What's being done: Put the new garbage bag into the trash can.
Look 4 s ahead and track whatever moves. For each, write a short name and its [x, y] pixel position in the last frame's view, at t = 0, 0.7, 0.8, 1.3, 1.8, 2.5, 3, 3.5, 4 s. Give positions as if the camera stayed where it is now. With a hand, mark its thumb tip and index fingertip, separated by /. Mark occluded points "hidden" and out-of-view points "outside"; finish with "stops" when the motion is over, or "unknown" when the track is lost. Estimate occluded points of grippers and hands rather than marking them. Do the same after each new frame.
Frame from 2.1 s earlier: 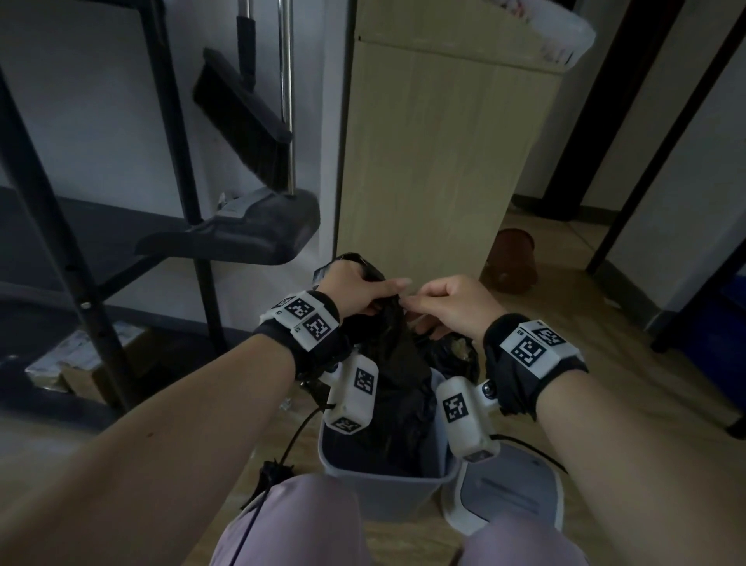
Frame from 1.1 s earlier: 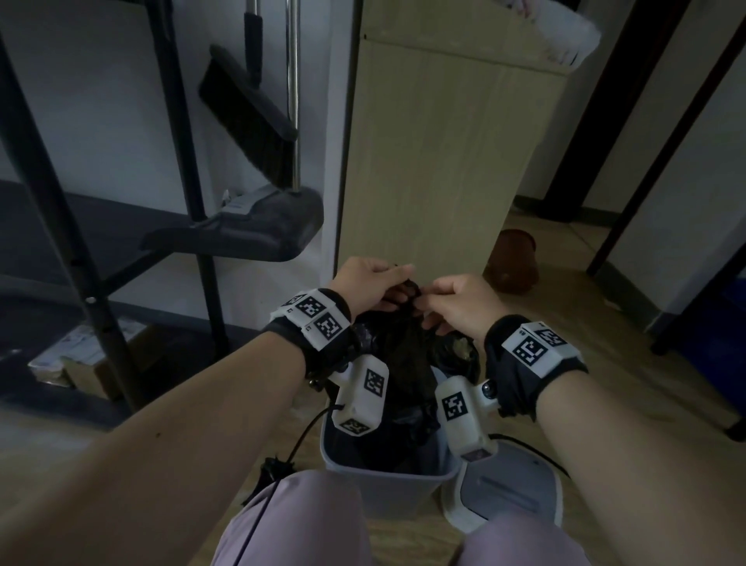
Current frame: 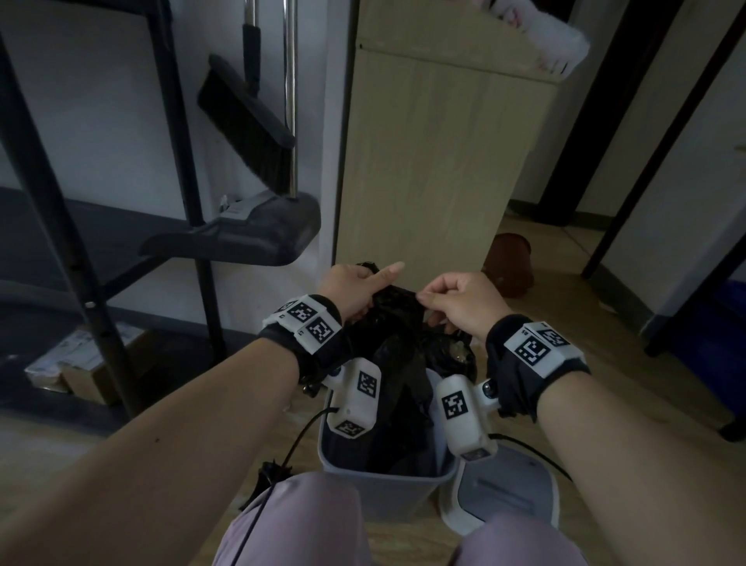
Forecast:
new black garbage bag: [399, 368] [408, 304] [407, 301] [422, 329] [426, 318] [434, 331] [422, 330] [422, 340] [436, 341]
left hand: [404, 261]/[373, 290] [332, 257]/[337, 254] [359, 256]/[361, 250] [387, 276]/[384, 266] [380, 241]/[377, 245] [397, 285]/[418, 286] [358, 290]/[378, 290] [327, 290]/[334, 288] [364, 258]/[374, 257]
right hand: [415, 292]/[420, 300] [487, 291]/[494, 293] [449, 283]/[471, 264] [475, 280]/[477, 284] [490, 248]/[499, 231] [474, 270]/[452, 248] [511, 286]/[482, 287] [543, 324]/[532, 306] [538, 311]/[548, 289]

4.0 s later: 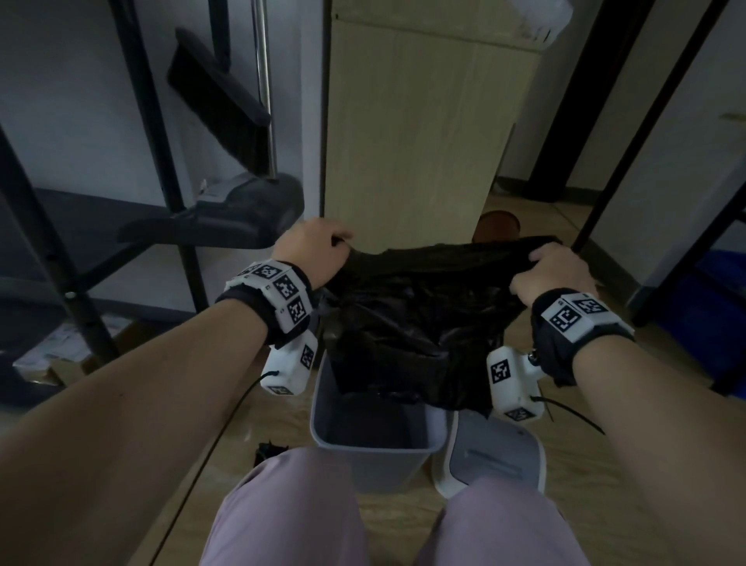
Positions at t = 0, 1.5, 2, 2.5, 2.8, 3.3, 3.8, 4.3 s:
new black garbage bag: [420, 317] [403, 320] [391, 337] [389, 364] [380, 380] [376, 394] [378, 377] [374, 388]
left hand: [344, 236]/[356, 236] [281, 284]/[277, 264] [265, 307]/[267, 304] [270, 340]/[269, 335] [281, 358]/[279, 357] [315, 347]/[305, 344] [305, 347]/[297, 337] [293, 371]/[287, 368]
right hand: [520, 283]/[530, 262] [538, 317]/[525, 309] [521, 318]/[520, 320] [488, 353]/[484, 344] [468, 384]/[473, 383] [443, 371]/[434, 372] [459, 345]/[441, 345] [446, 367]/[436, 359]

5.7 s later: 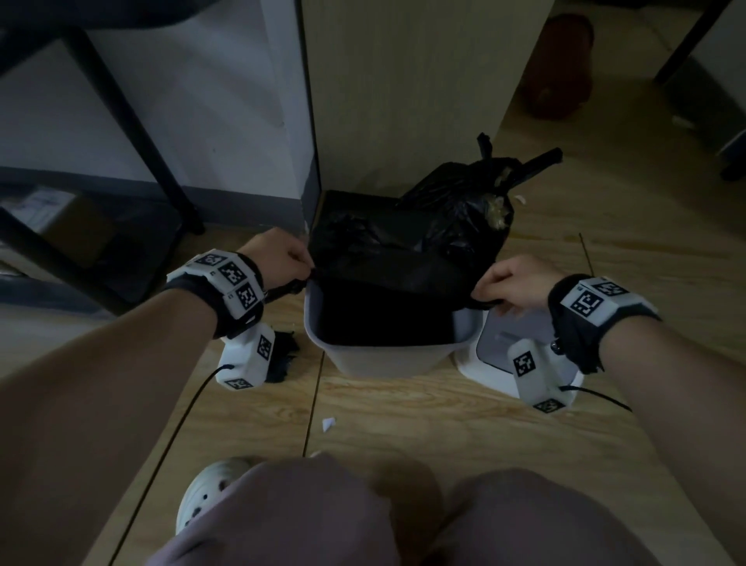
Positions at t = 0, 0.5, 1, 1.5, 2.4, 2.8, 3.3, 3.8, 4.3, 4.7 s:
left hand: [306, 269]/[314, 271] [302, 301]/[293, 312] [324, 307]/[313, 295] [313, 299]/[295, 316] [301, 323]/[299, 324] [331, 214]/[336, 228] [329, 223]/[325, 245] [378, 218]/[387, 229] [363, 254]/[372, 235] [363, 248]/[375, 242]
right hand: [469, 293]/[474, 297] [471, 342]/[488, 338] [460, 323]/[464, 309] [458, 311]/[474, 330] [472, 332]/[475, 336] [470, 234]/[466, 234] [454, 229]/[465, 256] [421, 218]/[419, 226] [405, 250]/[394, 254] [392, 251]/[389, 260]

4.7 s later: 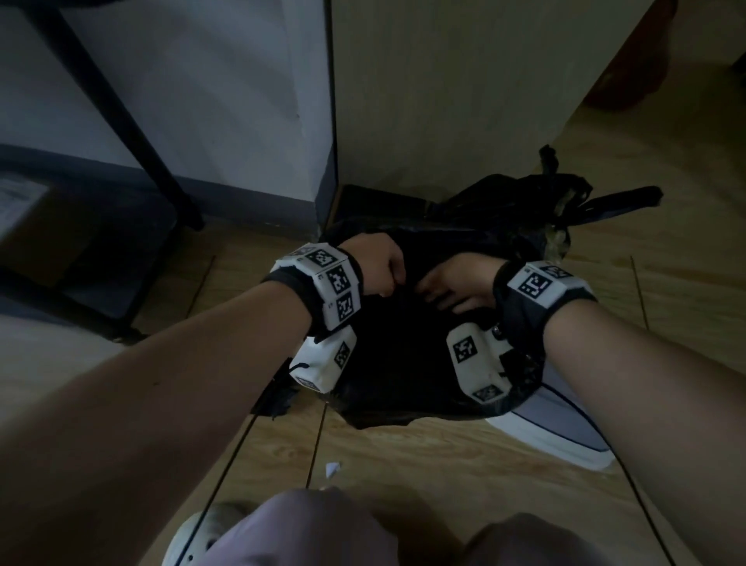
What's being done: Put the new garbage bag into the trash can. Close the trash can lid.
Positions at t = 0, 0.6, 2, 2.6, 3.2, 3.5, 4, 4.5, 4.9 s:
new black garbage bag: [414, 327] [411, 326] [428, 434] stops
gray and white swing lid: [557, 414] [557, 414] [557, 414] [557, 414] [597, 389] [681, 399] outside [599, 298] [437, 304]
left hand: [388, 288]/[403, 278] [401, 296]/[403, 288] [606, 232]/[607, 238] [573, 326]/[570, 338] [592, 354]/[561, 354] [667, 348]/[613, 333] outside/[741, 293] [535, 208]/[450, 199] [375, 248]/[350, 246]
right hand: [423, 292]/[417, 297] [433, 285]/[432, 291] [716, 334]/[689, 334] [657, 403]/[648, 404] [650, 395]/[644, 396] outside/[733, 411] outside [741, 279]/[728, 207] [537, 287]/[529, 261]

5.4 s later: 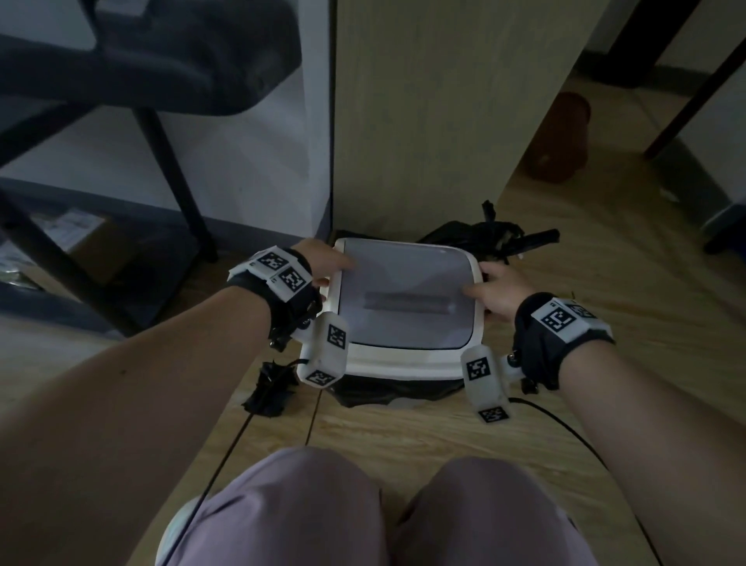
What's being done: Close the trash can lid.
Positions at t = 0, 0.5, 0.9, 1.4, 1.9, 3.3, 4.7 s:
new black garbage bag: [394, 390] [394, 390] [394, 390] [394, 390] [394, 390] [390, 384] [358, 322]
gray and white swing lid: [406, 303] [406, 299] [404, 296] [404, 302] [403, 302] [399, 299] [362, 249]
gray plastic trash can: [394, 399] [394, 399] [394, 399] [394, 399] [394, 399] [390, 398] [356, 346]
left hand: [355, 265]/[342, 264] [368, 264]/[342, 276] [364, 234]/[340, 222] [356, 245]/[355, 241] [357, 242]/[351, 239] [347, 243]/[335, 272] [310, 207]/[317, 234]
right hand: [463, 290]/[468, 271] [461, 296]/[465, 276] [458, 269]/[474, 235] [467, 285]/[455, 257] [461, 306]/[458, 251] [462, 261]/[458, 301] [422, 241]/[420, 265]

